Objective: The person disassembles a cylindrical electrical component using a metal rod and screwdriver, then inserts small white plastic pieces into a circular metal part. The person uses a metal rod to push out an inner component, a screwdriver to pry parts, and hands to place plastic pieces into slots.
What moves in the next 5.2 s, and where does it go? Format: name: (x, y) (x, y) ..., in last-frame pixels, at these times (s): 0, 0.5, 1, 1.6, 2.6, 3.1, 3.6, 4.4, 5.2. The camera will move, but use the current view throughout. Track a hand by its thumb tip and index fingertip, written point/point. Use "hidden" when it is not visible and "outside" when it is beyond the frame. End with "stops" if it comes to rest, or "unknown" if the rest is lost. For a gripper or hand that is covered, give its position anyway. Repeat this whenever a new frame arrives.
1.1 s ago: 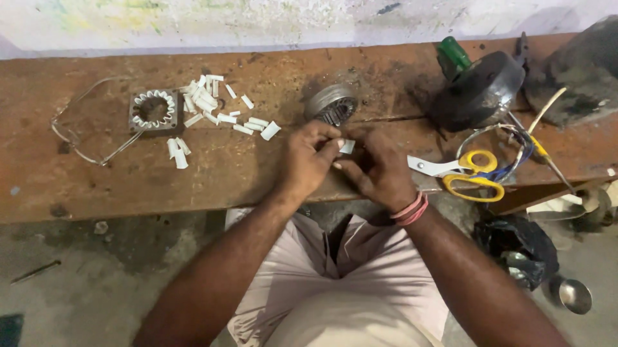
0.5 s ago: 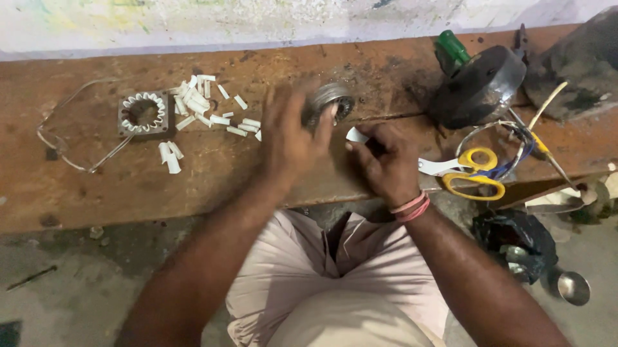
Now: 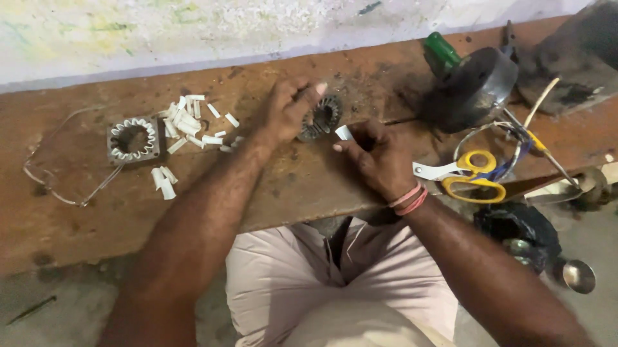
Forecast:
small white plastic piece: (344, 133) (334, 122) (330, 121) hidden (329, 123) (331, 123) hidden hidden hidden
right hand: (339, 145)/(348, 132) (337, 128)/(342, 121) (335, 126)/(337, 118) (331, 125)/(334, 118) (338, 133)/(337, 122) (335, 130)/(335, 115) (337, 128)/(333, 120) (327, 130)/(334, 126) (342, 124)/(354, 120)

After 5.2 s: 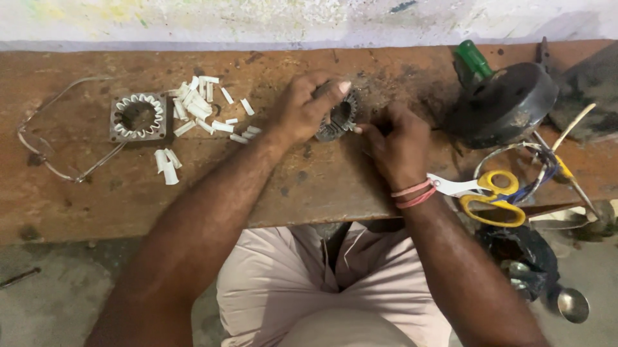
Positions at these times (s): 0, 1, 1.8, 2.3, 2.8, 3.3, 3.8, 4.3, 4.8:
left hand: (341, 90)/(341, 86) (347, 97)/(351, 94) (353, 106)/(352, 109) (353, 109)/(348, 86) (349, 112)/(344, 87) (345, 108)/(339, 84) (349, 107)/(344, 84) (348, 107)/(345, 93) (350, 104)/(342, 88)
right hand: (363, 128)/(377, 125) (361, 126)/(361, 93) (356, 119)/(359, 90) (360, 116)/(365, 92) (362, 117)/(366, 93) (371, 124)/(370, 94) (361, 124)/(368, 93) (358, 126)/(368, 98) (360, 126)/(367, 93)

